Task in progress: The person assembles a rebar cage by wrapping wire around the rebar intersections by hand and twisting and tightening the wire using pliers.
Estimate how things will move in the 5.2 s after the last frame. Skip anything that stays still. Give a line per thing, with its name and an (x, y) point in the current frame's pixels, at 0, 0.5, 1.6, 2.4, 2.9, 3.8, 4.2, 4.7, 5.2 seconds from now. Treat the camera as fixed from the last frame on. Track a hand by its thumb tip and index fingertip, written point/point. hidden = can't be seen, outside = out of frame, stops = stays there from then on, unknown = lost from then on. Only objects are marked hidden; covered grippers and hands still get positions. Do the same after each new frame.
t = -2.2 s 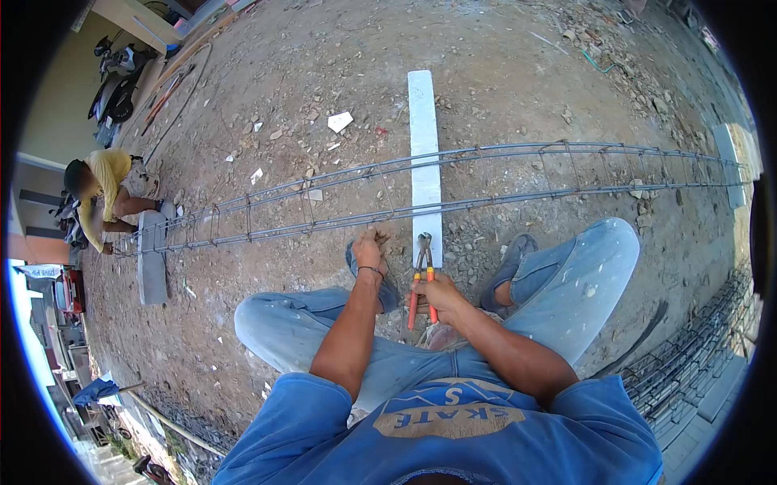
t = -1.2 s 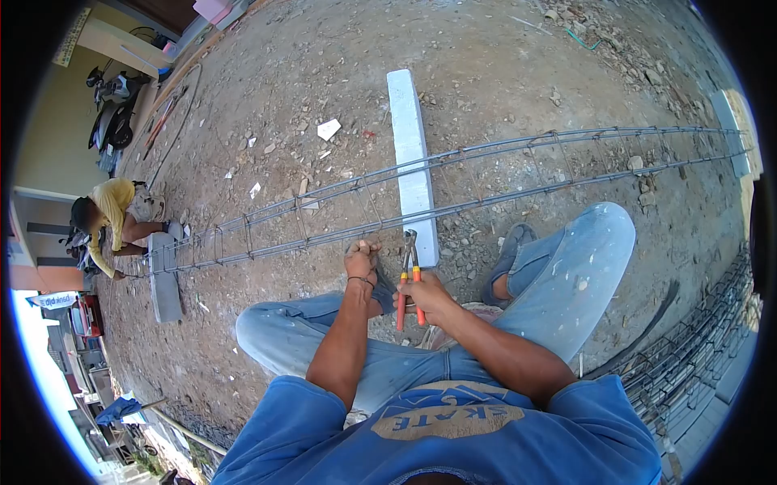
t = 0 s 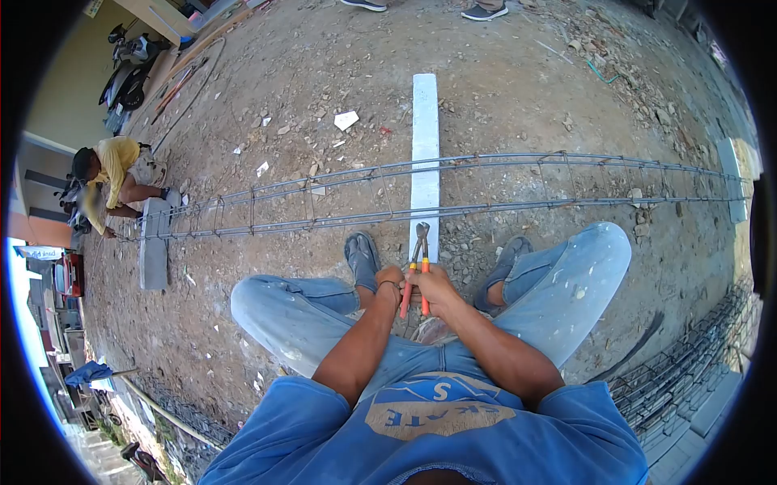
pliers with orange and yellow handles: (419, 263) (480, 227) (382, 123) (368, 157) (364, 160) (383, 143) (393, 150) (378, 142) (373, 146)
left hand: (388, 261)/(393, 265) (394, 239)/(384, 238) (314, 251)/(319, 249) (355, 190)/(373, 189) (366, 193)/(373, 194) stops
right hand: (408, 275)/(408, 271) (474, 236)/(462, 228) (389, 107)/(375, 115) (370, 147)/(362, 163) (359, 154)/(361, 164) (385, 131)/(383, 133) (401, 141)/(396, 141) (377, 133)/(378, 134) (374, 134)/(373, 138)

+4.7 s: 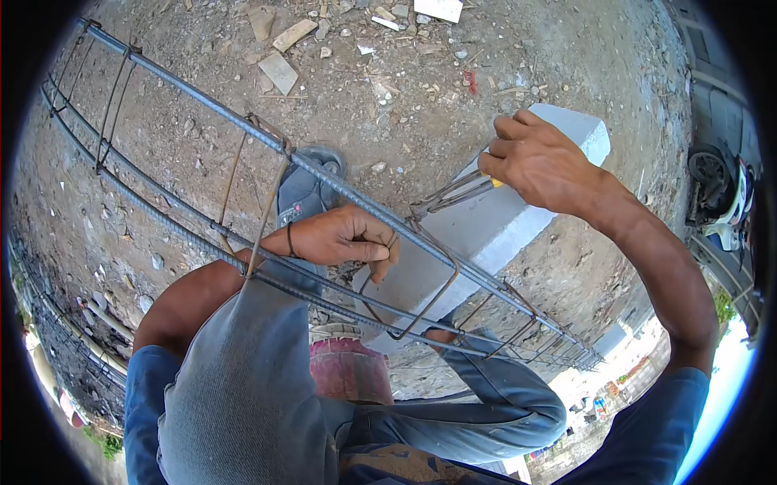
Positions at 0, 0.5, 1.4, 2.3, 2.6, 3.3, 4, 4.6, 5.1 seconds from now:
pliers with orange and yellow handles: (488, 181) (464, 153) (490, 225) (493, 220) (590, 285) outside hidden hidden hidden
thin tie wire: hidden hidden hidden hidden hidden hidden outside (137, 474) (147, 460)
left hand: (387, 255)/(388, 268) (385, 252)/(388, 265) (387, 255)/(389, 267) (384, 258)/(386, 269) (367, 239)/(378, 245) unknown
right hand: (506, 171)/(503, 166) (490, 140)/(478, 138) (499, 255)/(518, 246) (521, 230)/(523, 225) (577, 302)/(588, 271) outside (514, 270)/(501, 252) (468, 217)/(449, 204) (457, 224)/(434, 250)

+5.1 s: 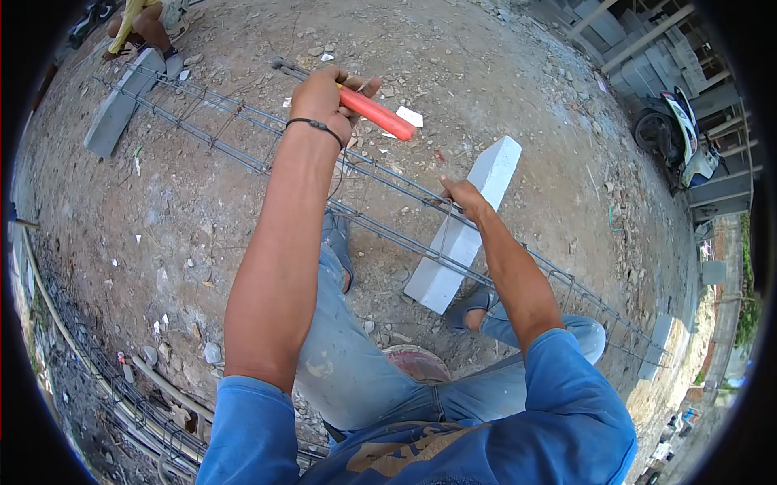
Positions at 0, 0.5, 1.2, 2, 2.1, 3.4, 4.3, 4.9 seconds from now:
pliers with orange and yellow handles: (340, 95) (350, 93) (353, 94) (349, 98) (348, 94) (381, 90) (391, 87) (381, 87)
thin tie wire: (340, 173) (350, 167) (354, 169) (354, 165) (355, 162) (382, 157) stops
left hand: (337, 71)/(343, 76) (347, 74)/(356, 79) (351, 74)/(358, 78) (346, 78)/(354, 81) (344, 75)/(351, 77) (375, 67)/(385, 73) (385, 70)/(393, 70) (378, 65)/(386, 70)
right hand: (440, 176)/(439, 203) (460, 226)/(455, 228) (439, 220)/(432, 207) (463, 242)/(448, 218) (473, 242)/(458, 227) (438, 188)/(432, 188) (410, 185)/(407, 186) (417, 170)/(418, 173)

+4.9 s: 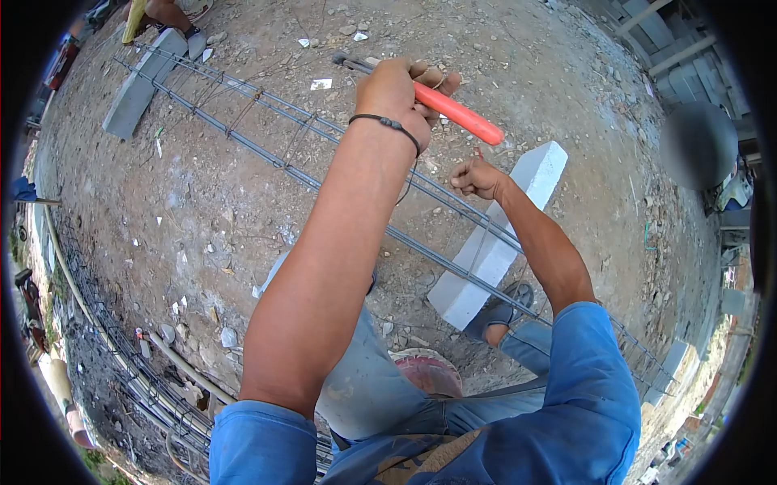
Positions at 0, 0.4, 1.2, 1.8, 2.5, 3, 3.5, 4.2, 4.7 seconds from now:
pliers with orange and yellow handles: (414, 91) (405, 88) (369, 110) (366, 109) (371, 108) (397, 129) (507, 265) (573, 323) (568, 326)
thin tie wire: (410, 179) (403, 175) (359, 196) (358, 201) (361, 202) (380, 225) (509, 311) (474, 286) (433, 388)
left hand: (411, 62)/(422, 68) (407, 62)/(420, 69) (375, 88)/(386, 90) (362, 86)/(379, 86) (368, 89)/(387, 90) (414, 97)/(430, 110) (553, 260)/(548, 264) (452, 299)/(456, 286) (431, 385)/(444, 387)
right hand: (453, 175)/(454, 179) (496, 160)/(509, 137) (464, 291)/(495, 218) (465, 289)/(485, 219) (455, 286)/(488, 215) (455, 286)/(485, 217) (541, 356)/(520, 287) (568, 330)/(584, 339) (450, 370)/(429, 370)

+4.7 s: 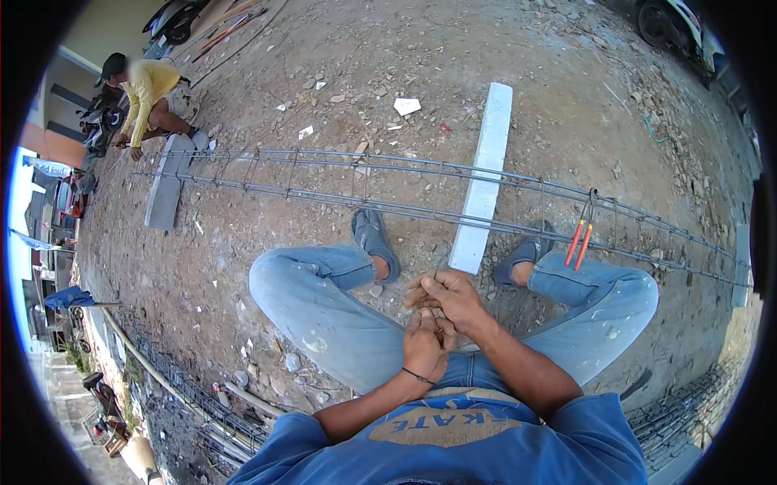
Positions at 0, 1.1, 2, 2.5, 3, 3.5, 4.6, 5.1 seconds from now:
thin tie wire: (425, 308) (434, 248) (436, 258) (430, 263) (429, 264) (428, 265) (427, 220) (429, 218)
left hand: (426, 308)/(442, 310) (414, 211)/(404, 203) (434, 206)/(420, 208) (435, 205)/(418, 211) (436, 205)/(419, 206) (434, 205)/(417, 206) (437, 203)/(412, 191) (437, 202)/(425, 207)
right hand: (425, 279)/(411, 288) (450, 244)/(444, 250) (442, 258)/(437, 262) (437, 263)/(433, 266) (436, 264)/(432, 268) (427, 263)/(422, 267) (426, 226)/(425, 227) (428, 221)/(424, 223)

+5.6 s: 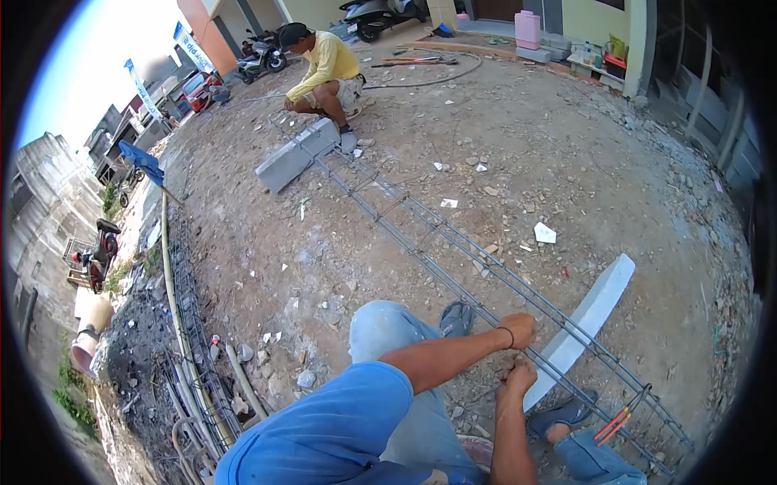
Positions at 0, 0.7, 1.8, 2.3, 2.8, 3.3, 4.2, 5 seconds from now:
thin tie wire: (520, 355) (538, 332) (522, 351) (524, 352) (525, 352) (533, 345) (530, 344) (525, 348)
left hand: (536, 341)/(527, 337) (532, 338)/(527, 337) (521, 351)/(523, 342) (525, 353)/(523, 341) (526, 352)/(523, 342) (527, 351)/(524, 340) (520, 347)/(519, 342) (521, 350)/(518, 338)
right hand: (520, 356)/(516, 355) (537, 330)/(539, 333) (524, 358)/(525, 355) (532, 355)/(532, 355) (528, 353)/(529, 351) (547, 342)/(549, 334) (529, 349)/(529, 347) (531, 344)/(531, 349)

